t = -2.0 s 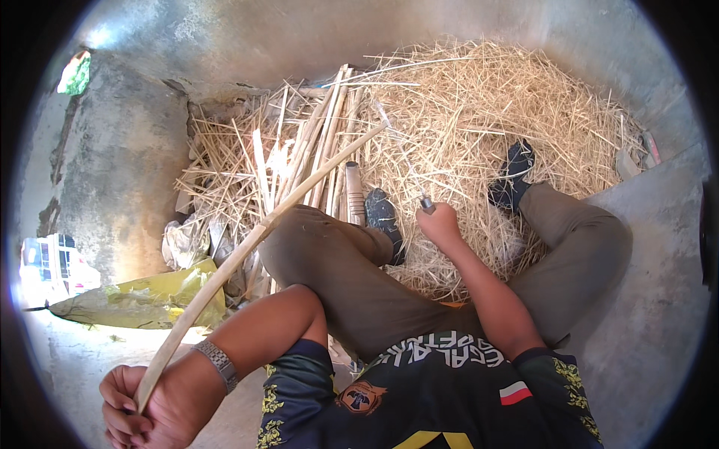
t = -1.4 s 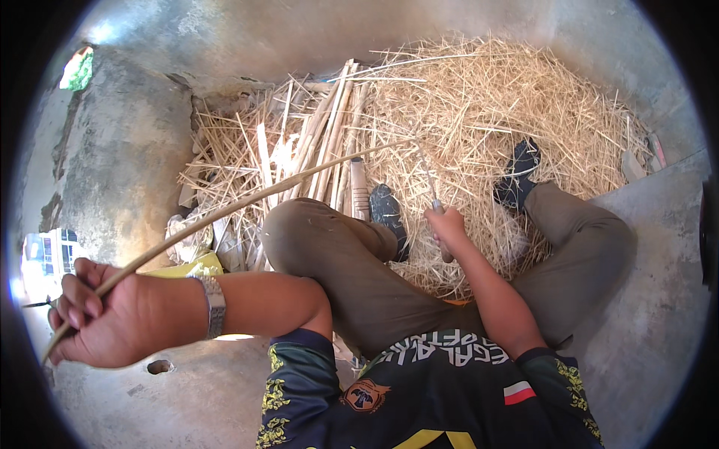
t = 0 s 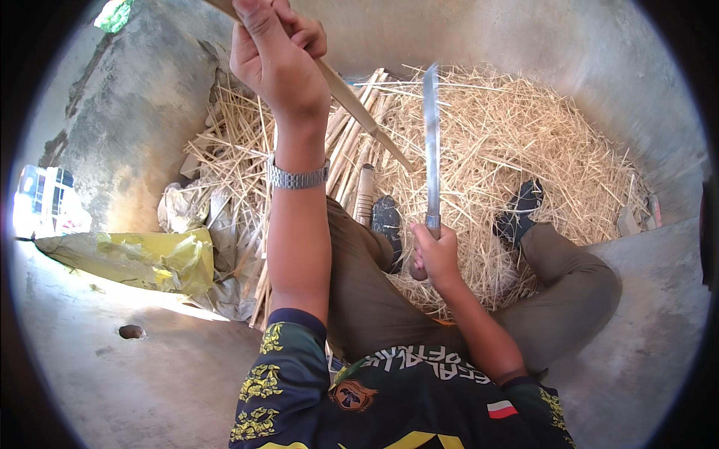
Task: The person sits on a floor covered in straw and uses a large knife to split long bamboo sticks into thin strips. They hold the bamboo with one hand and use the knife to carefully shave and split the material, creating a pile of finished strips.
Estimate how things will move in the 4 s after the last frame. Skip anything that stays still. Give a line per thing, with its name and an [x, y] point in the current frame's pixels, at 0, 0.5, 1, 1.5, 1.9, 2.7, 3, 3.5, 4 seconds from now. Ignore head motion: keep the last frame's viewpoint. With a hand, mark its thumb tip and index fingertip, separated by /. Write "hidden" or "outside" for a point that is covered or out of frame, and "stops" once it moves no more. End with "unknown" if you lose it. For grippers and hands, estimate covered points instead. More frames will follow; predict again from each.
long bamboo strip: [335, 85] [320, 97] [304, 100] [302, 99] [301, 99] [296, 100] [298, 95] [308, 94] [319, 102]
large steel knife: [433, 163] [443, 148] [404, 159] [401, 182] [416, 190] [440, 143] [393, 176] stops
left hand: outside/[285, 17] [223, 9]/[278, 23] [209, 27]/[263, 33] [203, 31]/[260, 38] [202, 32]/[263, 42] [187, 38]/[260, 54] [200, 34]/[267, 52] [208, 25]/[275, 48] [215, 22]/[273, 41]
right hand: [414, 227]/[417, 239] [413, 229]/[421, 247] [407, 238]/[414, 251] [410, 236]/[415, 245] [407, 241]/[418, 249] [414, 234]/[425, 252] [404, 245]/[410, 254] [411, 238]/[420, 251] [406, 241]/[413, 252]

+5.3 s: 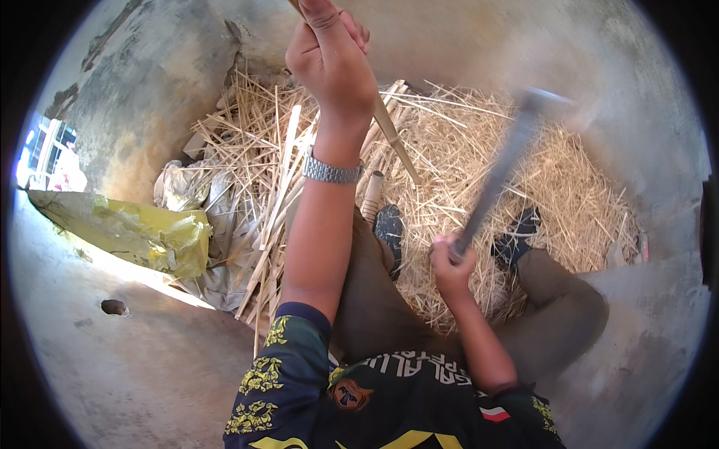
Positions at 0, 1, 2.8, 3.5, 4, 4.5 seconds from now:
long bamboo strip: [380, 112] [409, 139] [401, 99] [388, 106] [390, 110] [395, 112]
large steel knife: [494, 182] [439, 211] [418, 186] [421, 191] [426, 193] [416, 178]
left hand: outside/[348, 31] outside/[400, 43] outside/[361, 33] outside/[353, 45] outside/[350, 43] [322, 1]/[358, 38]
right hand: [434, 237]/[438, 254] [428, 244]/[434, 251] [427, 246]/[432, 257] [426, 245]/[431, 255] [425, 245]/[429, 254] [417, 241]/[420, 253]

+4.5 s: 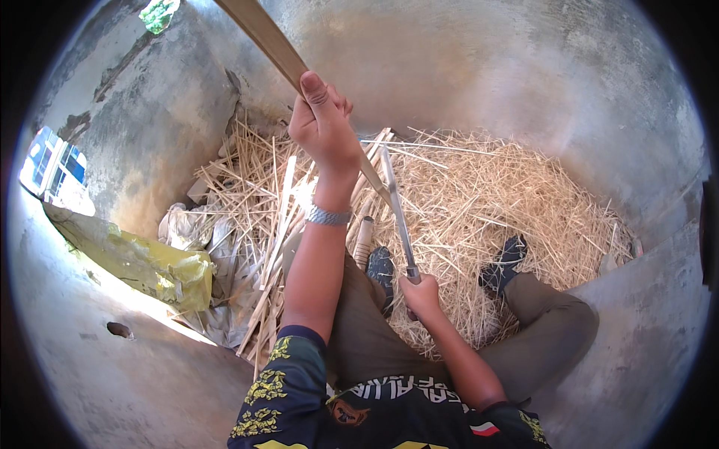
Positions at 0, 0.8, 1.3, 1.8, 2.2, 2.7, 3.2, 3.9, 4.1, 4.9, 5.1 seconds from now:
long bamboo strip: [364, 164] [353, 152] [359, 153] [356, 147] [350, 147] [349, 146] [356, 148] [352, 152] [356, 153] [369, 162] [381, 169]
large steel knife: [400, 220] [459, 197] [445, 193] [403, 211] [395, 221] [394, 223] [399, 224] [412, 236] [406, 229] [437, 207] [422, 222]
left hand: [302, 77]/[333, 104] [291, 76]/[322, 100] [289, 78]/[322, 101] [285, 76]/[319, 101] [276, 85]/[313, 109] [268, 80]/[305, 108] [284, 80]/[317, 106] [276, 79]/[313, 101] [282, 77]/[318, 100] [306, 74]/[342, 96] [320, 67]/[356, 99]
right hand: [404, 277]/[408, 288] [426, 266]/[427, 279] [423, 266]/[423, 280] [408, 277]/[414, 290] [405, 283]/[408, 293] [408, 275]/[411, 284] [409, 276]/[412, 283] [409, 272]/[415, 281] [406, 275]/[411, 284] [418, 271]/[421, 287] [412, 277]/[415, 289]

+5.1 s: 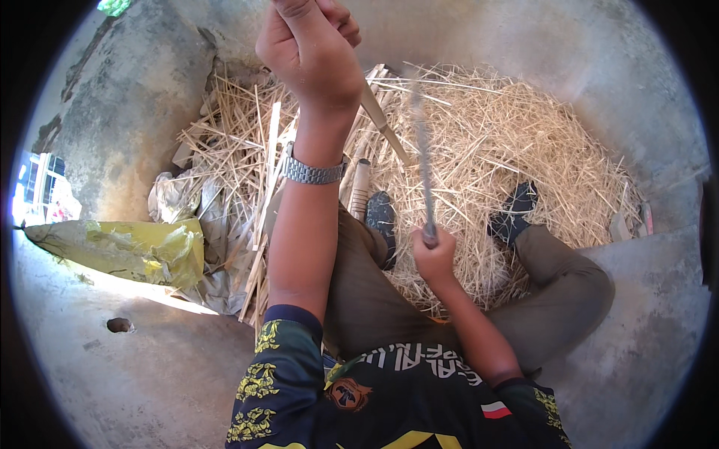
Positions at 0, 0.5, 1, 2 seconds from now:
long bamboo strip: [370, 103] [343, 89] [351, 92] [338, 150]
large steel knife: [425, 166] [469, 150] [425, 151] [440, 166]
left hand: outside/[329, 14] [227, 4]/[286, 18] outside/[297, 18] outside/[327, 22]

